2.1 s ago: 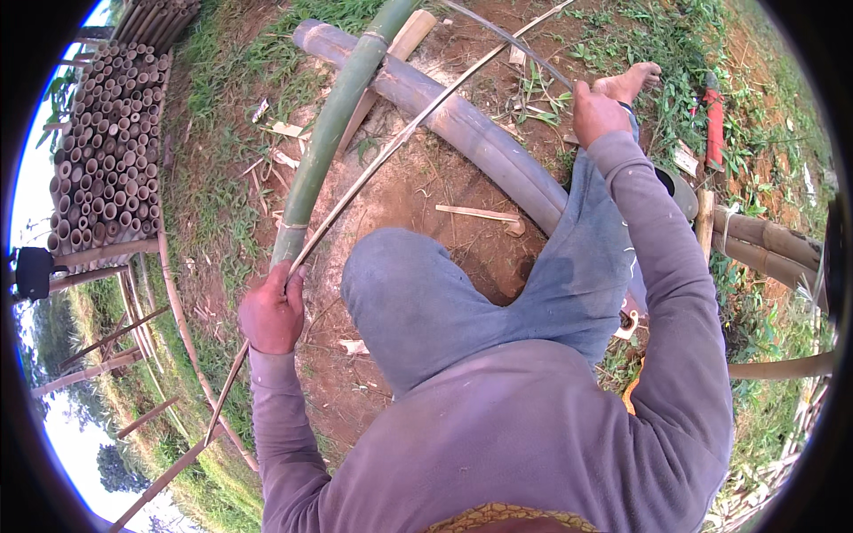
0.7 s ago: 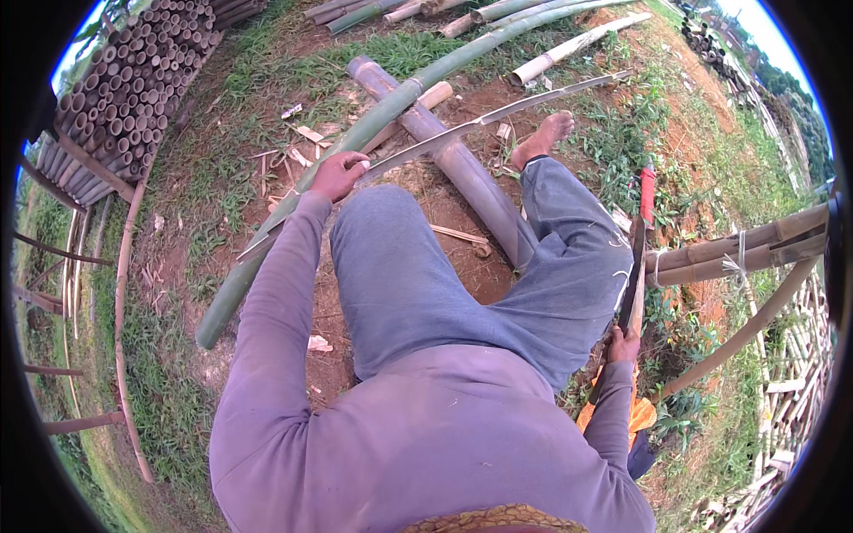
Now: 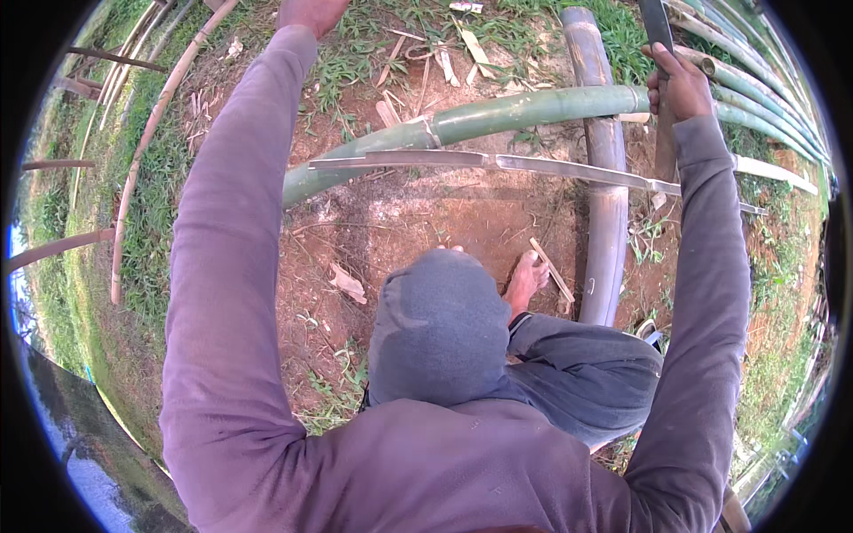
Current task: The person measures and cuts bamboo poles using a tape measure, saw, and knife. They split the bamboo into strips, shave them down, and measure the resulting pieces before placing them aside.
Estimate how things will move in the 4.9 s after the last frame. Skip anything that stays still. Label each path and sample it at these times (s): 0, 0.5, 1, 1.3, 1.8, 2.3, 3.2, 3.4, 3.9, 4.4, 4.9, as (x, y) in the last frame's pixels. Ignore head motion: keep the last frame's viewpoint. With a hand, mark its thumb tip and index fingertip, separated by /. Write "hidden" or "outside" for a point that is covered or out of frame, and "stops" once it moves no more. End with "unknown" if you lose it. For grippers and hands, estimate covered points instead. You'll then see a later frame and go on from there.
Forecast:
machete: (657, 29) (727, 94) (745, 111) (765, 131) (571, 470) (584, 446) (593, 442) (593, 442) hidden hidden hidden
small blue tape measure: hidden hidden hidden hidden (506, 444) (506, 444) (443, 451) (476, 486) (725, 449) hidden hidden
left hand: outside (292, 4)/(282, 24) (379, 319)/(373, 304) unknown
right hand: (654, 43)/(641, 49) (752, 147)/(746, 158) (758, 337)/(752, 332) (827, 278)/(813, 261) (548, 520)/(528, 511) (546, 472)/(548, 475) (440, 441)/(439, 451) (461, 477)/(467, 483) (698, 447)/(697, 432) unknown

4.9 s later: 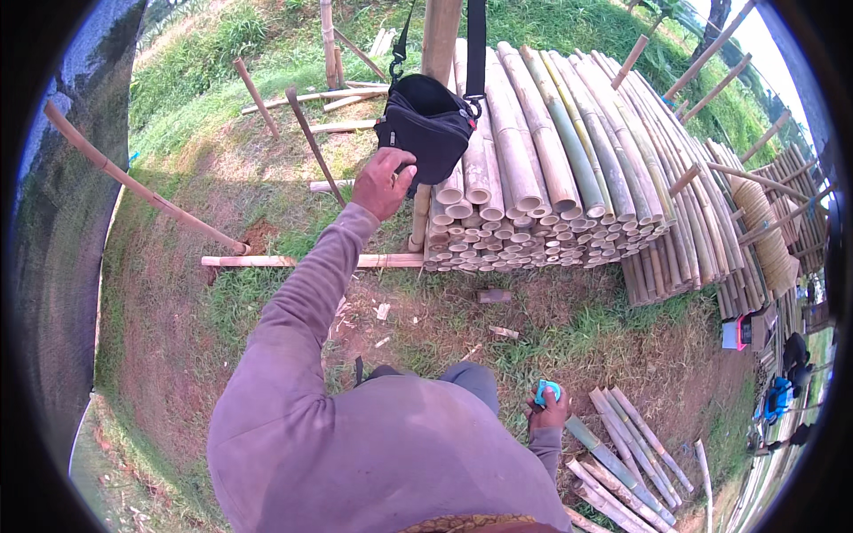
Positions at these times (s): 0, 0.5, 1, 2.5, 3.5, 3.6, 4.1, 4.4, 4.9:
small blue tape measure: (546, 392) (558, 263) (431, 110) (428, 123) (428, 123) (428, 123) (428, 123) (428, 123) hidden
black shoulder bag: (426, 129) (430, 123) (424, 124) (418, 126) (430, 124) (427, 119) (424, 101) (430, 111) (416, 106)
left hand: (410, 168)/(410, 159) (412, 129)/(407, 117) (423, 151)/(426, 133) (398, 145)/(399, 130) (405, 135)/(408, 120) (410, 136)/(411, 121) (423, 133)/(420, 121) (427, 127)/(423, 113) (452, 137)/(448, 125)
right hand: (549, 388)/(551, 385) (557, 267)/(559, 256) (447, 105)/(438, 89) (468, 317)/(474, 320) (464, 317)/(465, 313) (497, 306)/(500, 297) (459, 95)/(451, 77) (487, 124)/(493, 108) (465, 139)/(465, 135)

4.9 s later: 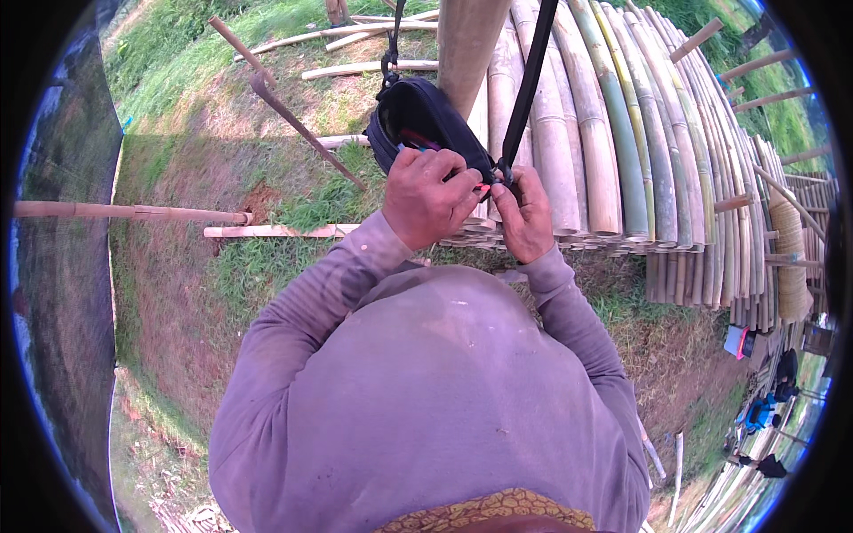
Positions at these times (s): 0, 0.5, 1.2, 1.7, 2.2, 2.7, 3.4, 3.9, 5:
black shoulder bag: (426, 133) (440, 154) (449, 166) stops
long dark brown stick: (307, 133) (307, 133) (307, 133) (307, 133) (307, 133) (241, 148) (167, 193) (199, 198) (195, 178)
left hand: (478, 198)/(474, 180) (361, 98)/(363, 103) (383, 362)/(380, 361) (395, 385)/(399, 385) (286, 391)/(288, 389) (331, 423)/(333, 423) (248, 347)/(252, 349) (82, 220)/(74, 226) (73, 200)/(67, 205)
right hand: (497, 187)/(499, 178) (537, 182)/(538, 174) (553, 317)/(553, 312) (497, 285)/(497, 277) (362, 223)/(366, 215) (274, 86)/(290, 85) (247, 174)/(256, 167) (262, 156)/(272, 154) (268, 156)/(273, 157)

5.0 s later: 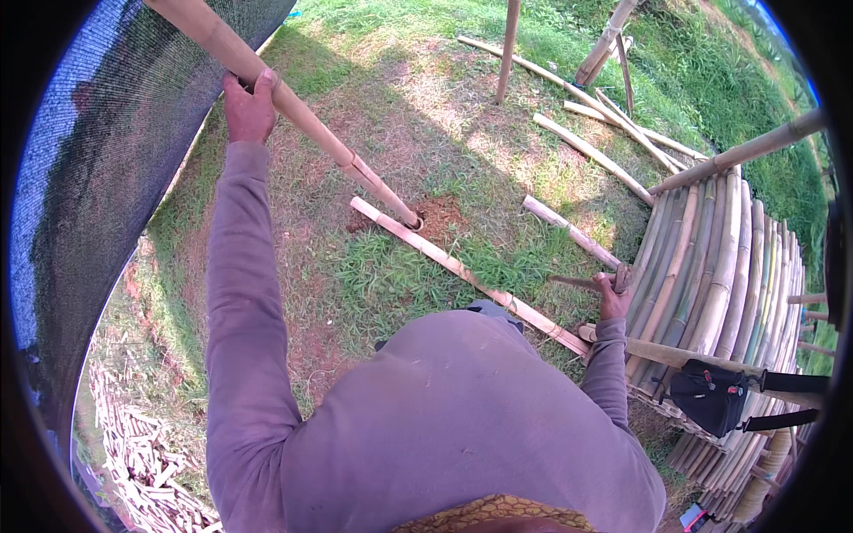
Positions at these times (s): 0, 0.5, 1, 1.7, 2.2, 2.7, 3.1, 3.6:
long dark brown stick: (586, 282) (585, 262) (564, 223) (360, 262) (230, 379) (189, 436) (185, 481) (195, 523)
left hand: (267, 70)/(242, 65) (393, 309)/(383, 300) (402, 377)/(400, 378) (311, 401)/(313, 399) (379, 477)/(386, 477) (369, 449)/(375, 443) outside (309, 493)/(317, 490)
right hand: (601, 274)/(602, 276) (588, 250)/(593, 256) (538, 231)/(548, 240) (328, 309)/(334, 293) (194, 392)/(198, 387) (159, 450)/(162, 447) (160, 490)/(161, 488) (180, 532)/(180, 530)

